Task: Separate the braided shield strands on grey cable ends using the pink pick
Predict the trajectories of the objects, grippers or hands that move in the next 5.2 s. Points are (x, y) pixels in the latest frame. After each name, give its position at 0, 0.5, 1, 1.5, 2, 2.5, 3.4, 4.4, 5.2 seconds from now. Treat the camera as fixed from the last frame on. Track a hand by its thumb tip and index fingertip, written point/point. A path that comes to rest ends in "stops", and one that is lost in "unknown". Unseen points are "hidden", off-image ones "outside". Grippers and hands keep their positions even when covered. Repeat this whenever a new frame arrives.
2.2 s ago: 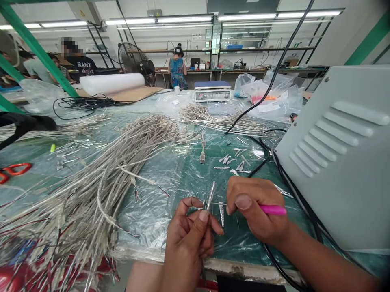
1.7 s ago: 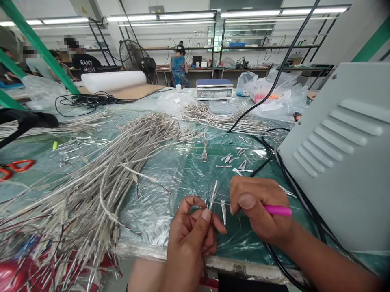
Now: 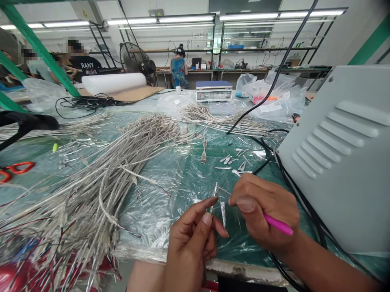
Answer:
pink pick: (269, 220) (279, 205) (286, 210) (253, 181) (236, 192) (232, 201) (237, 205) (227, 243) (231, 212)
grey braided cable: (211, 210) (211, 211) (210, 211) (208, 211) (207, 211) (194, 207) (205, 208) (197, 207) (188, 207)
left hand: (212, 213)/(218, 199) (210, 211)/(213, 194) (211, 212)/(218, 202) (208, 212)/(217, 203) (210, 214)/(208, 200) (195, 208)/(196, 204) (210, 209)/(204, 209) (193, 207)/(203, 219) (183, 208)/(193, 216)
right hand: (237, 196)/(234, 214) (250, 182)/(241, 204) (265, 189)/(247, 213) (230, 166)/(220, 179) (207, 194)/(226, 205) (207, 200)/(222, 215) (206, 206)/(217, 226) (211, 213)/(208, 222) (206, 211)/(215, 221)

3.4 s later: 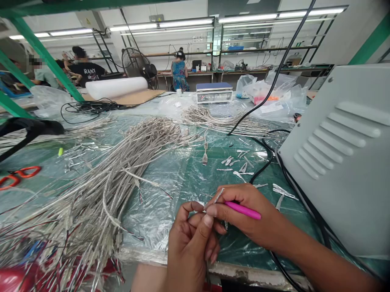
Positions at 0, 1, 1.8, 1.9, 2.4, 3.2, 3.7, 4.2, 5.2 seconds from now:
pink pick: (238, 208) (229, 245) (233, 214) (234, 214) (228, 220) (233, 222) (236, 218) (234, 216) (239, 227)
grey braided cable: (206, 211) (198, 209) (189, 209) (189, 209) (187, 210) (184, 209) (184, 210) (175, 206) (197, 207)
left hand: (211, 211)/(205, 211) (194, 209)/(205, 221) (184, 210)/(194, 219) (184, 212)/(194, 219) (182, 213)/(193, 217) (179, 212)/(190, 219) (179, 214)/(190, 220) (173, 209)/(178, 215) (191, 209)/(203, 219)
right hand: (208, 209)/(218, 229) (212, 215)/(210, 224) (207, 214)/(217, 224) (208, 215)/(217, 223) (206, 214)/(222, 228) (205, 215)/(221, 230) (211, 216)/(221, 224) (211, 208)/(217, 220) (207, 205)/(200, 193)

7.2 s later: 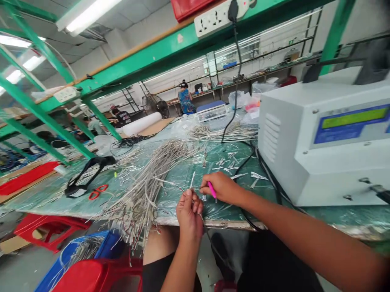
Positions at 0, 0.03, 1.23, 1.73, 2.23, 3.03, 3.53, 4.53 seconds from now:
pink pick: (211, 188) (212, 188) (209, 189) (210, 186) (217, 188) (214, 174) (213, 180) (215, 185)
grey braided cable: (190, 191) (191, 190) (193, 187) (195, 185) (193, 183) (198, 187) (200, 187) (201, 189)
left hand: (190, 189)/(193, 191) (190, 189)/(193, 191) (195, 186)/(197, 190) (193, 187)/(199, 187) (194, 183)/(195, 187) (197, 184)/(203, 190) (204, 187)/(203, 189) (201, 187)/(202, 193)
right hand: (201, 193)/(200, 187) (201, 192)/(200, 187) (200, 190)/(204, 187) (202, 179)/(203, 179) (204, 187)/(206, 191) (200, 172)/(201, 177) (198, 177)/(203, 184) (197, 186)/(205, 193)

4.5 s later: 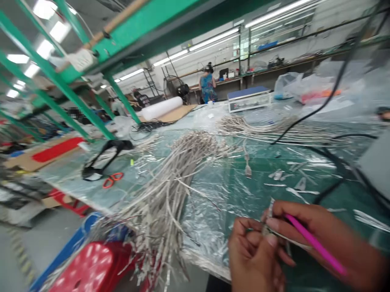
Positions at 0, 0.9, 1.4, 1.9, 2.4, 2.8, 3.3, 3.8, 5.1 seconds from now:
pink pick: (308, 237) (313, 232) (344, 238) (332, 236) (333, 238) (331, 239) (312, 219) (299, 229) (302, 221)
grey braided cable: (266, 230) (258, 222) (257, 223) (259, 222) (260, 222) (260, 224) (262, 224) (262, 222) (266, 225)
left hand: (269, 228)/(261, 232) (261, 222)/(256, 223) (267, 228)/(257, 222) (268, 225)/(258, 222) (271, 226)/(259, 221) (273, 226)/(258, 224) (269, 227)/(258, 228) (264, 228)/(259, 225) (270, 230)/(267, 232)
right hand: (261, 224)/(274, 238) (272, 212)/(261, 213) (290, 213)/(290, 234) (280, 213)/(291, 235) (281, 214)/(297, 239) (279, 215)/(295, 241) (277, 202)/(302, 228) (267, 218)/(273, 231) (270, 212)/(269, 220)

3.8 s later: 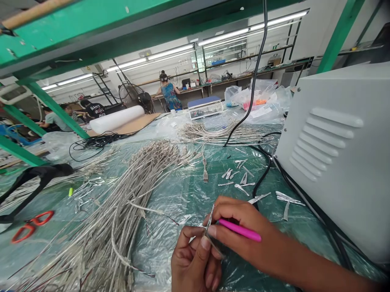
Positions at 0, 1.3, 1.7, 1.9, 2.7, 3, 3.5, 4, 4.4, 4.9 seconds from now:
pink pick: (235, 228) (237, 219) (242, 218) (241, 219) (238, 222) (239, 218) (238, 218) (237, 218) (238, 215) (241, 200)
grey braided cable: (207, 232) (211, 233) (208, 238) (213, 240) (210, 238) (211, 236) (209, 233) (208, 233) (209, 234) (216, 254)
silver foil strip: hidden hidden hidden hidden (219, 220) (221, 217) (221, 219) (220, 218) (221, 215) (228, 196)
left hand: (208, 237)/(206, 235) (212, 239)/(213, 239) (218, 239)/(204, 245) (221, 241)/(207, 248) (219, 239)/(208, 240) (219, 239)/(213, 237) (210, 234)/(217, 236) (208, 232)/(219, 238) (206, 232)/(219, 241) (217, 262)/(224, 265)
right hand: (211, 225)/(215, 238) (214, 218)/(212, 227) (213, 218)/(217, 228) (211, 225)/(220, 232) (215, 229)/(210, 235) (217, 226)/(218, 236) (212, 223)/(218, 235) (215, 224)/(219, 237) (217, 219)/(217, 229) (227, 197)/(226, 202)

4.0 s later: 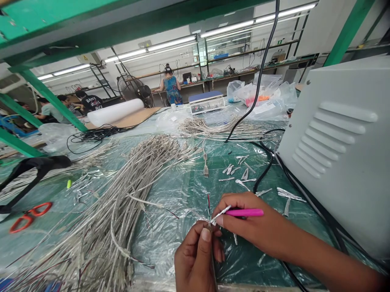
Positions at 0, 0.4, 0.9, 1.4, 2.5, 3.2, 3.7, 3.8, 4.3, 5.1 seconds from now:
pink pick: (239, 213) (240, 210) (243, 195) (244, 178) (237, 176) (242, 171) (237, 178) (233, 181) (230, 197) (238, 207)
grey braided cable: (210, 227) (210, 228) (217, 248) hidden (116, 204) hidden hidden hidden hidden hidden
grey braided cable: hidden hidden hidden hidden hidden (183, 161) (158, 263) (189, 206) (206, 184) (209, 201)
silver foil strip: (222, 213) (223, 209) (229, 191) hidden hidden hidden hidden hidden hidden hidden
left hand: (209, 226)/(220, 232) (207, 226)/(220, 234) (219, 256)/(225, 258) unknown
right hand: (217, 218)/(220, 231) (218, 213)/(218, 223) (228, 192)/(227, 197) (234, 178)/(234, 171) (229, 175)/(228, 167) (229, 174)/(227, 168) (226, 180)/(225, 172) (223, 187)/(222, 177) (222, 199)/(222, 190) (214, 206)/(218, 211)

